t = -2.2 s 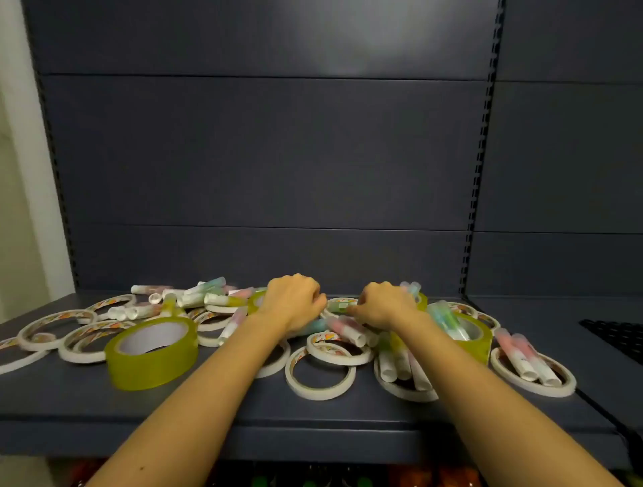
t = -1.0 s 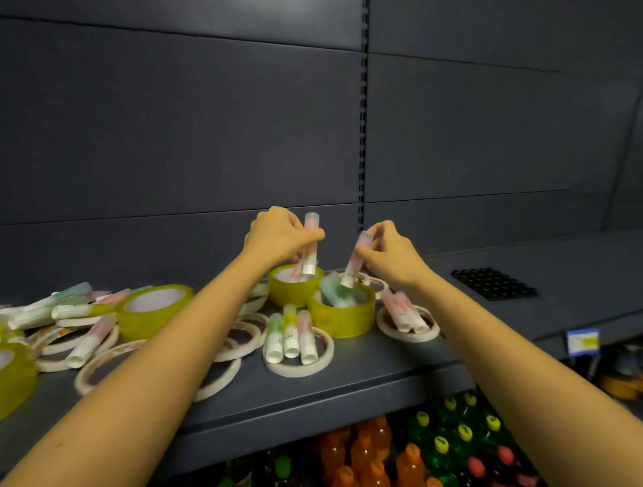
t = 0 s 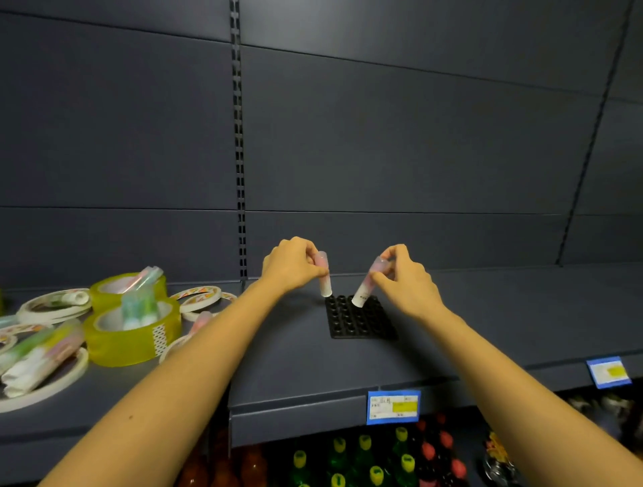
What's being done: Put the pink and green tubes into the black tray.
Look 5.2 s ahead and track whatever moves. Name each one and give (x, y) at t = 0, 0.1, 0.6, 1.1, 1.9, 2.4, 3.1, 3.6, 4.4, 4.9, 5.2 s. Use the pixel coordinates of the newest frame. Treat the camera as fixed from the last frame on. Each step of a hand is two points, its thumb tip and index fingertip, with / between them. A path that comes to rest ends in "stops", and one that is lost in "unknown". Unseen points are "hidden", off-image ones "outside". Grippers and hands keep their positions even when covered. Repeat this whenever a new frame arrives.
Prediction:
pink tube with white base: (370, 282) (367, 277) (353, 270) (344, 276) stops
pink tube with white base: (200, 323) (200, 323) (200, 323) (200, 323) (200, 323) (200, 323) (230, 311) (339, 274) (354, 278) stops
pink tube with white base: (210, 341) (210, 341) (210, 341) (210, 341) (210, 341) (208, 342) (319, 297) (390, 274) (373, 269) (363, 276) (364, 275)
left hand: (326, 267)/(321, 263) (328, 267)/(321, 264) (335, 270)/(326, 268) (337, 276)/(324, 272) (181, 284)/(169, 292) (178, 300)/(166, 301) (246, 291)/(230, 292) (358, 258)/(345, 250) (365, 261)/(356, 246) (364, 256)/(350, 249) (326, 241)/(327, 224)
right hand: (376, 270)/(381, 261) (372, 265)/(377, 256) (353, 258)/(359, 248) (337, 265)/(344, 252) (253, 281)/(264, 295) (192, 318)/(216, 328) (319, 273)/(325, 269) (394, 250)/(397, 252) (371, 250)/(373, 248) (358, 260)/(363, 252) (363, 254)/(361, 250)

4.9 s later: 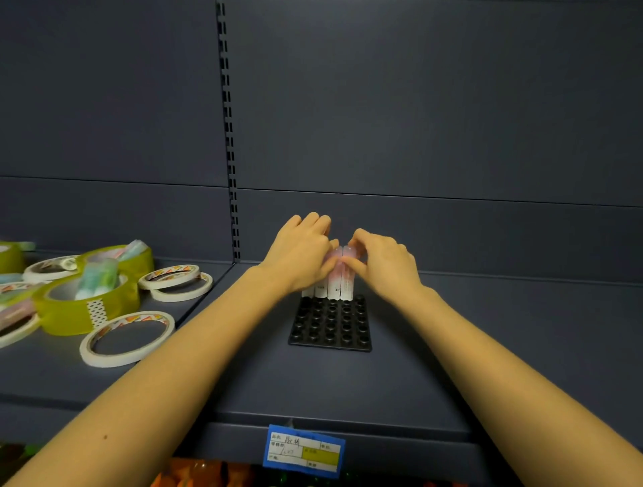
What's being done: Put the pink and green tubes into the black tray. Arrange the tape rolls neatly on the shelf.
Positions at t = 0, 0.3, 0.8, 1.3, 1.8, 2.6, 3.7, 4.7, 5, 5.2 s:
teal tube with white base: (106, 278) (106, 278) (106, 278) (106, 278) (106, 278) (143, 230) (305, 271) stops
green tube with white base: (88, 280) (88, 280) (88, 280) (88, 280) (154, 264) (279, 234) (362, 276) stops
left hand: (344, 248)/(336, 238) (292, 226)/(302, 205) (122, 231)/(130, 232) (43, 256)/(49, 259) (46, 267)/(55, 272) (153, 216)/(137, 218) (313, 265)/(302, 252) (247, 248)/(243, 244) (93, 239)/(77, 248) (60, 253)/(27, 264)
right hand: (340, 252)/(352, 243) (345, 246)/(351, 240) (229, 237)/(234, 234) (139, 316)/(178, 311) (74, 261)/(114, 264) (271, 208)/(293, 198) (351, 246)/(360, 251) (272, 217)/(267, 228) (178, 287)/(206, 303) (146, 319)/(195, 327)

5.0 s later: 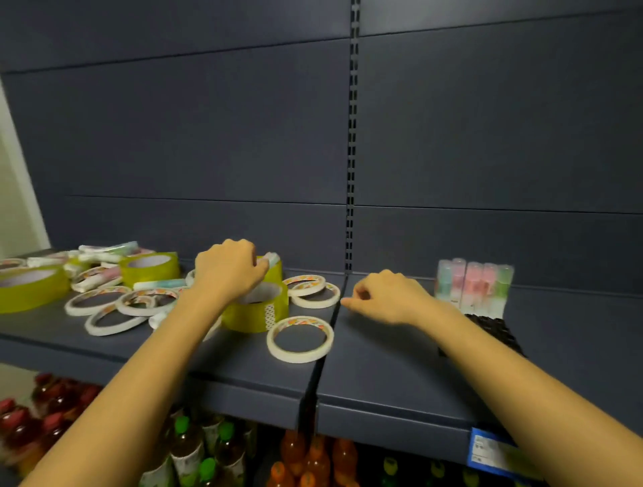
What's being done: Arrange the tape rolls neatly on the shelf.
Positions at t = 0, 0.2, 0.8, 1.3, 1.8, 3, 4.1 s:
wide yellow tape roll: (255, 307) (255, 307) (262, 290) (382, 290) outside outside outside
thin white tape roll: (300, 338) (301, 339) (334, 316) (496, 332) outside outside outside
left hand: (266, 253)/(250, 259) (236, 264)/(209, 272) (252, 270)/(236, 278) (366, 263)/(341, 278) outside outside (386, 482)/(346, 478)
right hand: (339, 296)/(362, 311) (310, 323)/(347, 332) (350, 303)/(376, 326) (524, 318)/(551, 348) outside outside (488, 405)/(458, 394)

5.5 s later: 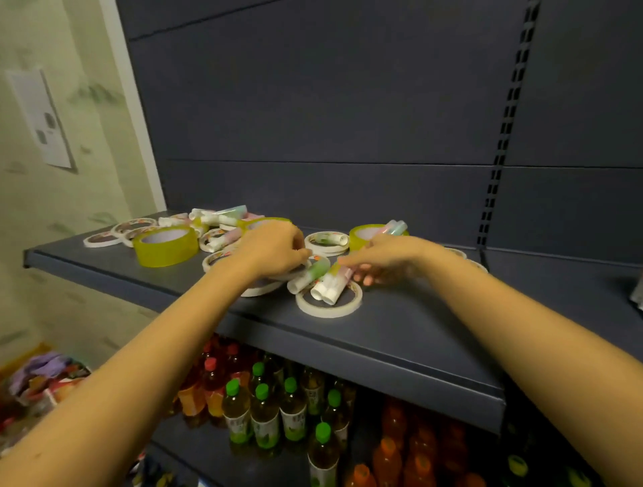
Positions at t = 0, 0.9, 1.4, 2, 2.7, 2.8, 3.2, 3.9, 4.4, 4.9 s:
green tube with white base: (308, 275) (420, 234) outside outside outside outside stops
pink tube with white base: (339, 283) (527, 280) outside outside outside outside stops
yellow tube with white base: (325, 281) (325, 281) (325, 281) (325, 281) (325, 281) (325, 281) (329, 282) (336, 284) (381, 259) (572, 258)
thin white tape roll: (329, 298) (329, 298) (329, 298) (329, 298) (329, 298) (329, 298) (329, 298) (329, 298) (325, 297) (422, 264)
left hand: (310, 244)/(298, 251) (434, 215)/(420, 214) outside outside outside outside (514, 214)/(496, 215) (295, 242)/(275, 258) (335, 278)/(332, 274) (419, 242)/(407, 246)
right hand: (334, 263)/(347, 275) (534, 262)/(545, 263) outside outside outside outside outside (333, 251)/(358, 275) (386, 235)/(381, 236) (591, 235)/(601, 224)

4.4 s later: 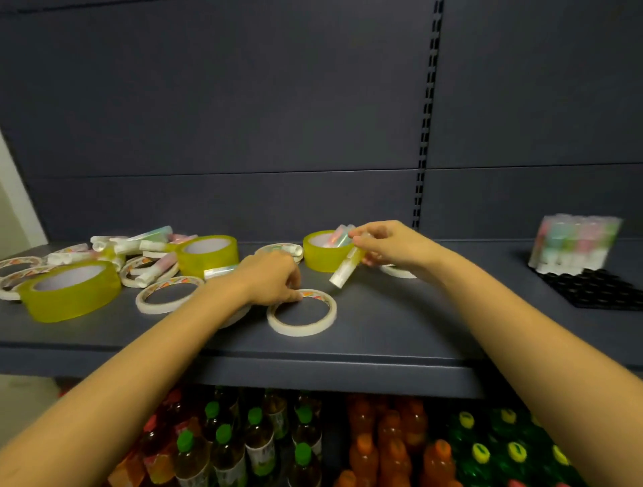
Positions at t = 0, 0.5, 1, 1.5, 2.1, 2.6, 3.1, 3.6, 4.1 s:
yellow tube with white base: (349, 264) (507, 240) (631, 244) (603, 247) (598, 246) stops
thin white tape roll: (301, 312) (391, 263) (538, 266) (563, 264) (624, 254) outside outside outside outside
left hand: (308, 291)/(301, 287) (383, 243)/(372, 248) (508, 247)/(508, 256) (535, 244)/(528, 253) (589, 232)/(588, 244) outside outside outside outside
right hand: (353, 240)/(345, 241) (518, 221)/(525, 211) (641, 226)/(639, 212) (605, 228)/(607, 217) outside/(628, 214) outside outside outside outside

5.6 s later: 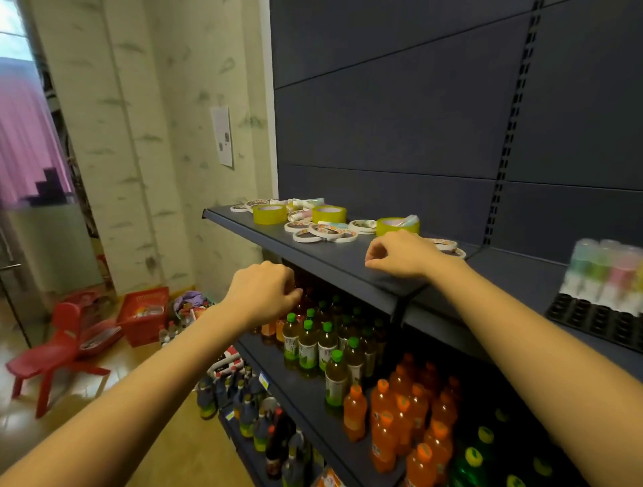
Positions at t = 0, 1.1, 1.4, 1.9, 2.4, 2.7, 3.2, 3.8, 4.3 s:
thin white tape roll: (328, 231) (324, 229) (318, 215) (361, 222) (429, 236) (579, 292) outside hidden hidden
thin white tape roll: (344, 236) (344, 236) (344, 239) (387, 234) (489, 261) outside hidden hidden hidden
left hand: (305, 280)/(291, 280) (315, 224)/(302, 229) (309, 208)/(298, 217) (352, 214)/(335, 221) (414, 225)/(394, 237) (547, 267)/(511, 280) outside unknown
right hand: (364, 260)/(364, 263) (354, 222)/(364, 235) (350, 229)/(364, 235) (401, 232)/(408, 236) (516, 249)/(539, 267) outside unknown

